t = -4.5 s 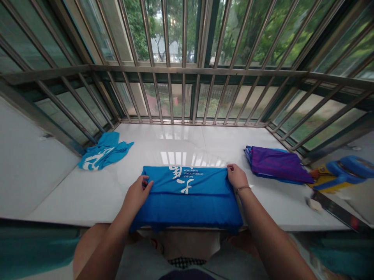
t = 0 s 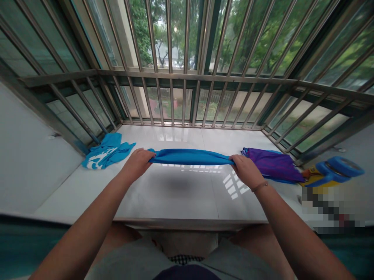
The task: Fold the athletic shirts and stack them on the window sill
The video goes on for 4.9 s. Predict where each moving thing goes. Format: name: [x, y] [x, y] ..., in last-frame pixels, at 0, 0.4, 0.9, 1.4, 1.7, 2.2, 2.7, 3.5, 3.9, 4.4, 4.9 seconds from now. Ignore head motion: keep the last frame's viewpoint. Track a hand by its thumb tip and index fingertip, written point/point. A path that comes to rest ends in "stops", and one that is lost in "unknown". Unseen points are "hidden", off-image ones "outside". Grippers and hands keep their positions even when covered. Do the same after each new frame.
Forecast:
blue athletic shirt with white print: [192, 157] [191, 183] [191, 184] [191, 192] [190, 184] [189, 183] [191, 191] [190, 183] [189, 183] [197, 184] [193, 184]
left hand: [152, 162]/[155, 158] [153, 196]/[154, 185] [149, 196]/[151, 196] [144, 202]/[149, 201] [152, 178]/[150, 177] [153, 179]/[149, 175] [139, 206]/[139, 206] [148, 179]/[145, 182] [149, 181]/[144, 184] [145, 179]/[142, 179] [150, 178]/[156, 183]
right hand: [231, 164]/[228, 161] [237, 195]/[228, 189] [233, 197]/[232, 196] [240, 202]/[240, 201] [233, 183]/[238, 188] [235, 183]/[236, 186] [245, 199]/[243, 196] [237, 181]/[238, 183] [233, 182]/[236, 186] [239, 181]/[241, 187] [211, 162]/[213, 158]

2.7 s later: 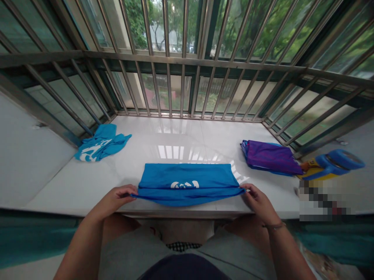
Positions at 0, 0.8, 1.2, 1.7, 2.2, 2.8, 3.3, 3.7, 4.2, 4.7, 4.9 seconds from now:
blue athletic shirt with white print: [189, 184] [188, 175] [187, 175] [195, 176] [190, 177] [180, 177] [180, 177] [182, 176] [187, 186] [186, 188] [187, 193]
left hand: [136, 198]/[136, 198] [145, 172]/[142, 174] [146, 174]/[141, 176] [142, 171]/[139, 172] [146, 170]/[153, 176] [158, 173]/[159, 171] [160, 171]/[163, 164] [169, 175]/[168, 164] [171, 186]/[171, 172] [148, 173]/[157, 168] [153, 174]/[159, 169]
right hand: [243, 191]/[241, 188] [236, 173]/[236, 176] [232, 175]/[234, 179] [238, 174]/[239, 179] [210, 154]/[212, 150] [155, 184]/[154, 180] [169, 175]/[174, 163] [170, 176]/[175, 163] [173, 187]/[180, 171] [155, 206]/[160, 183] [160, 211]/[158, 193]

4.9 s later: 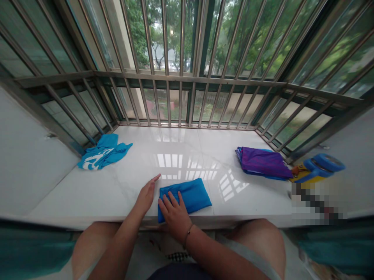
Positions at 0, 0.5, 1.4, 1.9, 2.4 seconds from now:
blue athletic shirt with white print: [186, 198] [199, 185] [265, 158] stops
left hand: [153, 180]/[159, 176] [156, 181]/[161, 178] [159, 182]/[164, 179] [160, 181]/[161, 177] [104, 161]/[102, 161]
right hand: [160, 218]/[158, 199] [204, 171]/[200, 175] [240, 162]/[240, 157] [228, 181]/[229, 171] [216, 198]/[216, 190]

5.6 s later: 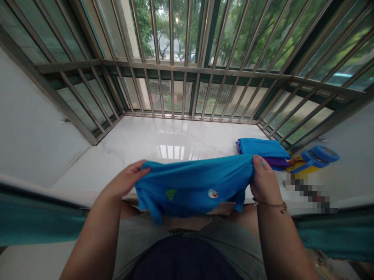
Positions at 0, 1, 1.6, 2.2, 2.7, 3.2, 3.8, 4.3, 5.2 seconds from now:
blue athletic shirt with green logo: [193, 185] [184, 186] [181, 198] [183, 174] [188, 165] [187, 168] [186, 172] [185, 172] [183, 175]
left hand: [152, 168]/[154, 170] [172, 162]/[169, 155] [146, 179]/[138, 185] [117, 128]/[111, 140] [174, 139]/[173, 134] [173, 177]/[172, 165] [191, 162]/[189, 154] [191, 181]/[189, 167] [198, 163]/[198, 160]
right hand: [256, 154]/[250, 157] [214, 178]/[216, 173] [222, 216]/[219, 211] [244, 137]/[242, 140] [203, 141]/[203, 138] [196, 183]/[197, 176] [218, 155]/[220, 150] [213, 174]/[216, 166] [228, 160]/[230, 155]

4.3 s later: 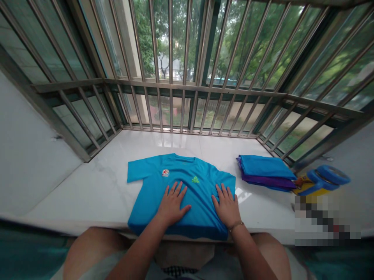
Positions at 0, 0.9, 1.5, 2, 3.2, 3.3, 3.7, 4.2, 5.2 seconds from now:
blue athletic shirt with green logo: [182, 194] [181, 196] [180, 194] [176, 194] [181, 194] [181, 194] [179, 194] [174, 195] [181, 196]
left hand: [190, 205]/[187, 187] [197, 183]/[197, 178] [197, 171]/[198, 165] [190, 165]/[194, 162] [197, 165]/[201, 164] [199, 165]/[200, 164] [201, 166]/[199, 158] [137, 169]/[131, 168] [144, 186]/[152, 183]
right hand: [214, 195]/[217, 185] [229, 178]/[231, 173] [220, 172]/[221, 171] [214, 196]/[212, 197] [222, 200]/[216, 193] [222, 200]/[217, 194] [215, 198]/[213, 190] [214, 197]/[212, 191] [166, 192]/[166, 192]

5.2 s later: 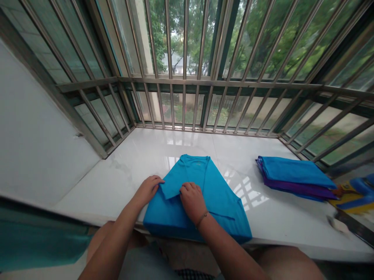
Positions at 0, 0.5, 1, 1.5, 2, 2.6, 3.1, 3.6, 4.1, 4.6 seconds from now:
left hand: [157, 186]/[165, 183] [154, 187]/[161, 184] [153, 188]/[158, 186] [152, 187]/[155, 187] [155, 181]/[156, 188] [180, 165]/[182, 163] [185, 167]/[184, 158] [185, 167]/[183, 158] [185, 167]/[183, 158] [182, 158]/[180, 158]
right hand: [180, 193]/[179, 193] [179, 181]/[180, 183] [183, 154]/[185, 157] [179, 165]/[184, 168] [180, 186]/[184, 178] [175, 203]/[174, 202] [176, 212]/[176, 212] [184, 231]/[185, 230] [187, 210]/[187, 210] [212, 160]/[210, 161]

